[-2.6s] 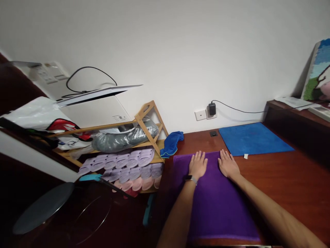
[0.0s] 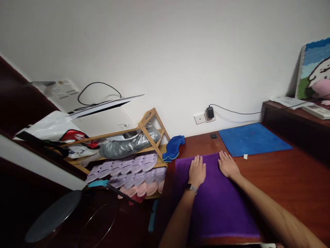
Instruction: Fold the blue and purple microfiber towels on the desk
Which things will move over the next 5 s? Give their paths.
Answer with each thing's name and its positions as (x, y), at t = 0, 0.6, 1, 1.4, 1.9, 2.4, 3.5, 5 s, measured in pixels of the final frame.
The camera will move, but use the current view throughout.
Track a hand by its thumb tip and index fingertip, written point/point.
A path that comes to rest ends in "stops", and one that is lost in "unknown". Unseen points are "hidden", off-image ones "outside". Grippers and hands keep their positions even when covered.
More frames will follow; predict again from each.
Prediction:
left hand: (204, 165)/(202, 158) (188, 166)/(185, 160) (188, 166)/(185, 160) (212, 169)/(209, 161) (191, 173)/(187, 165) (210, 174)/(207, 165) (190, 184)/(188, 175) (210, 199)/(207, 185)
right hand: (219, 161)/(220, 153) (220, 161)/(222, 154) (221, 165)/(222, 157) (222, 165)/(222, 157) (224, 168)/(225, 160) (225, 173)/(225, 163) (228, 182)/(227, 171) (232, 197)/(231, 182)

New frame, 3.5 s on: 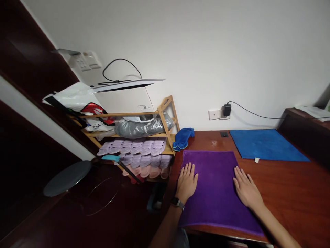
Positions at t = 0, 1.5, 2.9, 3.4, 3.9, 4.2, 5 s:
left hand: (197, 174)/(194, 165) (216, 190)/(214, 177) (232, 207)/(227, 187) (187, 209)/(185, 192) (190, 206)/(187, 190) (233, 192)/(228, 177) (196, 194)/(192, 181)
right hand: (234, 179)/(234, 168) (237, 193)/(237, 179) (240, 209)/(239, 191) (240, 209)/(240, 192) (235, 195)/(236, 181) (236, 196)/(237, 182) (232, 181)/(234, 170)

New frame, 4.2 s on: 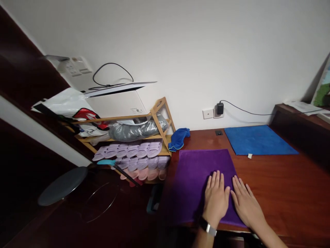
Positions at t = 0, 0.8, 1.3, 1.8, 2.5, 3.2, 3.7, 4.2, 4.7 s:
left hand: (228, 189)/(223, 175) (192, 193)/(188, 181) (227, 177)/(223, 167) (185, 184)/(183, 174) (209, 175)/(207, 165) (189, 173)/(187, 163) (197, 171)/(194, 163) (204, 168)/(202, 160) (192, 169)/(190, 161)
right hand: (232, 193)/(232, 179) (228, 178)/(230, 168) (228, 178)/(229, 168) (229, 181)/(231, 170) (228, 173)/(228, 163) (229, 171)/(230, 163) (227, 167)/(228, 159) (227, 167)/(228, 159) (225, 162)/(226, 154)

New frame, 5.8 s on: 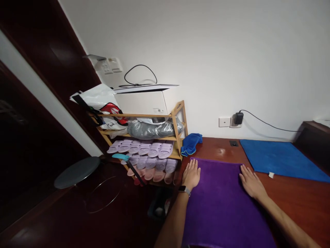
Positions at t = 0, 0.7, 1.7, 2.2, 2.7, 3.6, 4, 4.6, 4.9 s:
left hand: (199, 168)/(198, 160) (233, 171)/(230, 162) (208, 169)/(206, 160) (219, 177)/(217, 168) (203, 176)/(201, 167) (204, 191)/(203, 179) (203, 191)/(202, 179) (240, 204)/(237, 189) (200, 197)/(199, 184)
right hand: (240, 173)/(241, 166) (239, 171)/(238, 162) (240, 178)/(240, 169) (241, 178)/(241, 169) (243, 184)/(243, 174) unknown

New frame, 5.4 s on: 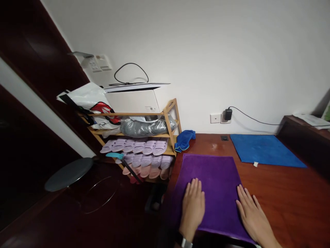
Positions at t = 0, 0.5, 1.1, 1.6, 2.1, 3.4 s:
left hand: (205, 193)/(204, 181) (197, 202)/(196, 187) (190, 203)/(188, 189) (227, 191)/(223, 177) (193, 185)/(189, 173) (191, 171)/(190, 162)
right hand: (236, 202)/(235, 187) (236, 202)/(237, 188) (231, 187)/(232, 176) (232, 188)/(231, 177) (230, 179)/(231, 170) (227, 167)/(228, 160)

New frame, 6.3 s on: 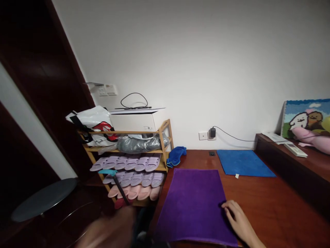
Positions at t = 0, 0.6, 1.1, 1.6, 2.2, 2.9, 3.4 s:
purple microfiber towel: (197, 203) (197, 203) (227, 209) (246, 156) (244, 159) (241, 162) (241, 162)
right hand: (225, 207)/(221, 208) (236, 245)/(229, 241) (287, 208)/(275, 202) (276, 124)/(276, 127) (274, 173)/(270, 172) (237, 190)/(234, 188) (227, 193)/(225, 194)

